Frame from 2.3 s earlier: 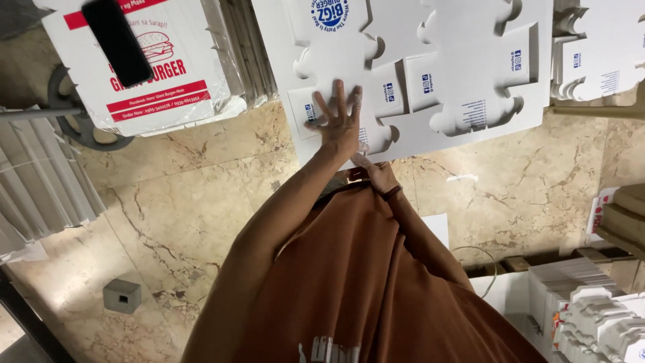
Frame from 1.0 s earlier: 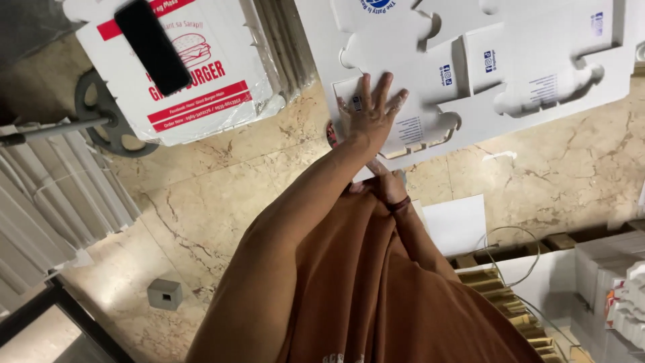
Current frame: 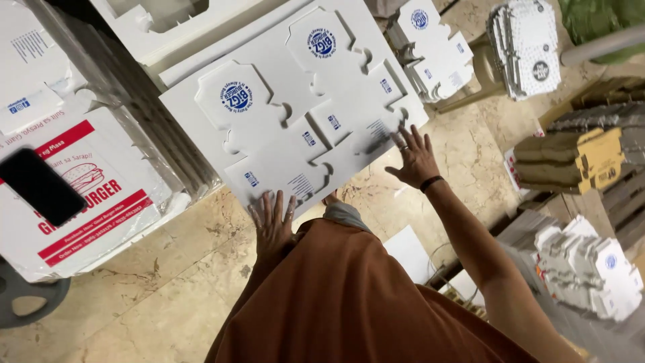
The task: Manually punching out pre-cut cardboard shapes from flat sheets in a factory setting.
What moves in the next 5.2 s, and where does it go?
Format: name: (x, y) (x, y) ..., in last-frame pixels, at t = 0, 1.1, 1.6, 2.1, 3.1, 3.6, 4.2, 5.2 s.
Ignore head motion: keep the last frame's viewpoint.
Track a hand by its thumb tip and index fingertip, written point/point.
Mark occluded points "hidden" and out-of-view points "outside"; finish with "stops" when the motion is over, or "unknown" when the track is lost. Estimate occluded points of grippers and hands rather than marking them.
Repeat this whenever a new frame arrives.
left hand: (300, 223)/(291, 197) (299, 194)/(279, 174) (226, 157)/(203, 155) (229, 152)/(213, 121) (224, 122)/(194, 128) (218, 128)/(192, 128) (221, 124)/(207, 96) (226, 116)/(207, 87)
right hand: (386, 170)/(390, 136) (403, 129)/(395, 114) (368, 56)/(383, 36) (372, 50)/(364, 33) (362, 36)/(375, 17) (372, 38)/(383, 19) (364, 45)/(356, 17) (364, 47)/(361, 21)

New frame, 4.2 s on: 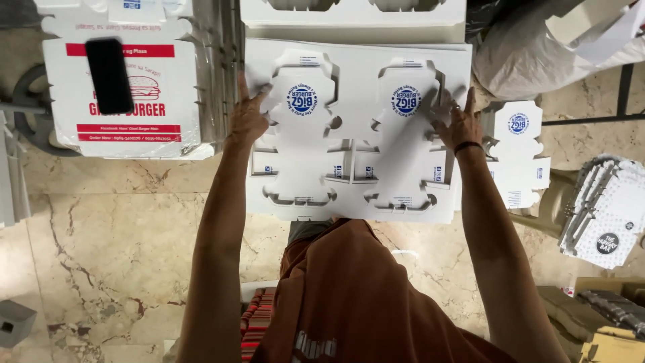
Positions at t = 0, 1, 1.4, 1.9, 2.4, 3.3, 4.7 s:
white die-cut cardboard sheet frames: (355, 129) (355, 128) (351, 127) (352, 129) (351, 128) (366, 120) outside
left hand: (268, 114)/(271, 83) (273, 111)/(274, 78) (272, 109)/(249, 84) (258, 114)/(245, 98) (268, 111)/(247, 99) (261, 111)/(256, 98) outside
right hand: (437, 124)/(447, 94) (438, 123)/(452, 99) (433, 124)/(453, 118) (439, 124)/(458, 118) (448, 127)/(468, 103) (457, 106)/(482, 86) outside

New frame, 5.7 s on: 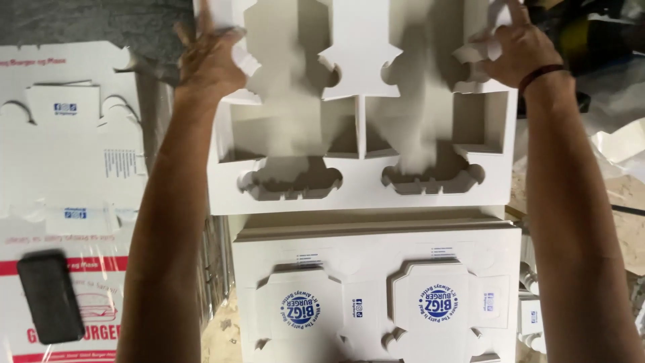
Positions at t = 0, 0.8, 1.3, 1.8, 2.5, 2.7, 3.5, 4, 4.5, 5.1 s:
white die-cut cardboard sheet frames: (361, 71) (363, 68) (368, 87) (364, 83) (369, 172) stops
bunch of Bigz Burger box blanks: (439, 323) (439, 323) (439, 323) (439, 323) (439, 323) (439, 323) (448, 362) outside (321, 359) outside
bunch of Bigz Burger box blanks: (302, 325) (302, 325) (302, 325) (302, 325) (302, 325) (302, 325) (302, 325) (302, 325) (302, 325) outside
left hand: (238, 72)/(249, 44) (235, 72)/(252, 52) (291, 214)/(287, 179) (324, 201)/(309, 170) unknown
right hand: (479, 64)/(498, 47) (495, 62)/(493, 19) (434, 221)/(453, 205) (431, 197)/(443, 196) (455, 230)/(455, 203) (513, 356)/(533, 337) outside outside outside outside

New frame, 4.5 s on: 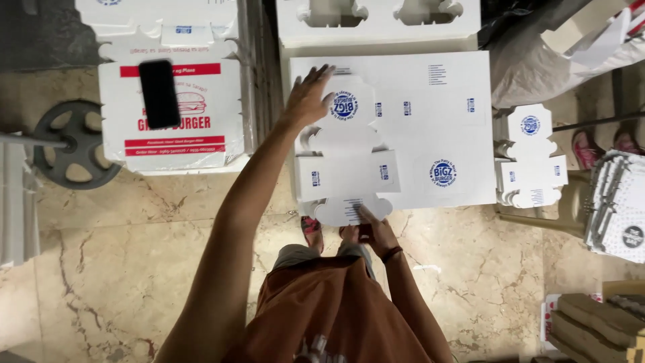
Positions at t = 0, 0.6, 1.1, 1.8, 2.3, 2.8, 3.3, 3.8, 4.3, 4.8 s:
bunch of Bigz Burger box blanks: (348, 156) (353, 180) (360, 157) (359, 164) (571, 205) (632, 149) (549, 151) (540, 147) stops
bunch of Bigz Burger box blanks: (307, 171) (341, 184) (358, 162) (356, 167) (561, 206) (627, 150) (543, 155) hidden hidden hidden
batch of printed Bigz Burger sheets: (403, 131) (403, 131) (403, 131) (403, 131) (403, 131) (403, 131) (403, 131) (403, 131) (390, 119) (385, 118)
left hand: (331, 94)/(332, 67) (319, 116)/(314, 112) (297, 136)/(279, 91) (300, 133)/(293, 94) (466, 126)/(461, 91) (369, 146)/(349, 125) (283, 278)/(257, 280) (296, 218)/(267, 216) (309, 194)/(291, 182) (312, 198)/(293, 186)
right hand: (359, 203)/(361, 218) (390, 214)/(381, 210) (410, 202)/(422, 182) (408, 214)/(416, 205) (613, 252)/(616, 231) outside (566, 180)/(559, 183) (536, 164)/(536, 168) (483, 180)/(485, 180) (476, 181)/(483, 183)

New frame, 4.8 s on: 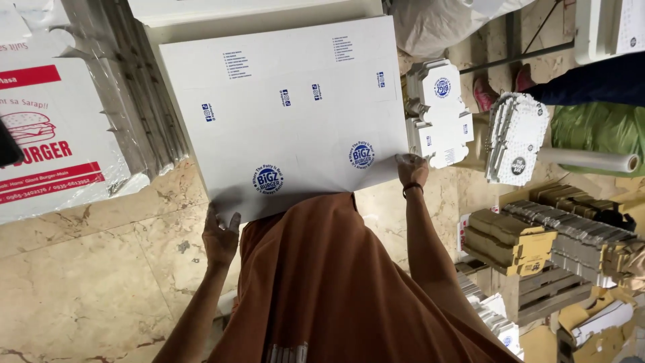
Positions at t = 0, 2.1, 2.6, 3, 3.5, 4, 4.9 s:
batch of printed Bigz Burger sheets: (297, 116) (306, 124) (311, 127) (311, 130) (310, 120) (317, 125) (317, 123)
left hand: (236, 215)/(212, 204) (229, 219)/(213, 207) (241, 205)/(228, 199) (239, 209)/(217, 196) (248, 209)/(231, 201) (228, 210)/(219, 201) (226, 215)/(212, 207)

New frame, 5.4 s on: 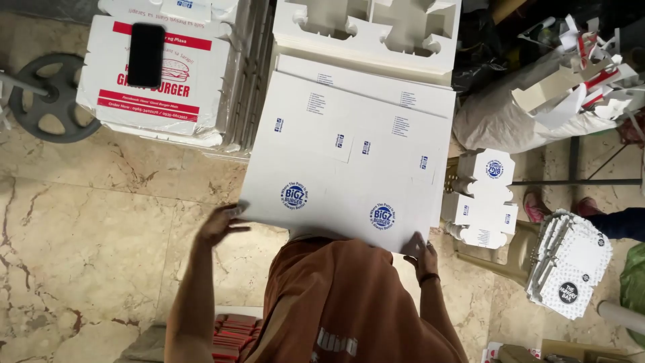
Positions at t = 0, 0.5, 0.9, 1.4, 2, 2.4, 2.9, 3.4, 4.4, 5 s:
batch of printed Bigz Burger sheets: (348, 161) (369, 137) (389, 73) (380, 69) (337, 165) (334, 163) (340, 164) (339, 165) (335, 157) (330, 164)
left hand: (240, 207)/(243, 201) (227, 133)/(236, 126) outside outside (244, 210)/(232, 191) (378, 219)/(386, 181) (392, 220)/(411, 180) (393, 207)/(409, 183) (396, 174)/(401, 139) (399, 166)/(403, 136)
right hand: (418, 233)/(418, 238) (531, 185)/(512, 184) (631, 58)/(597, 61) (624, 67)/(599, 53) (421, 236)/(418, 232) (407, 229)/(400, 225) (411, 230)/(408, 235) (428, 211)/(420, 222) (408, 185)/(418, 193) (412, 183)/(416, 191)

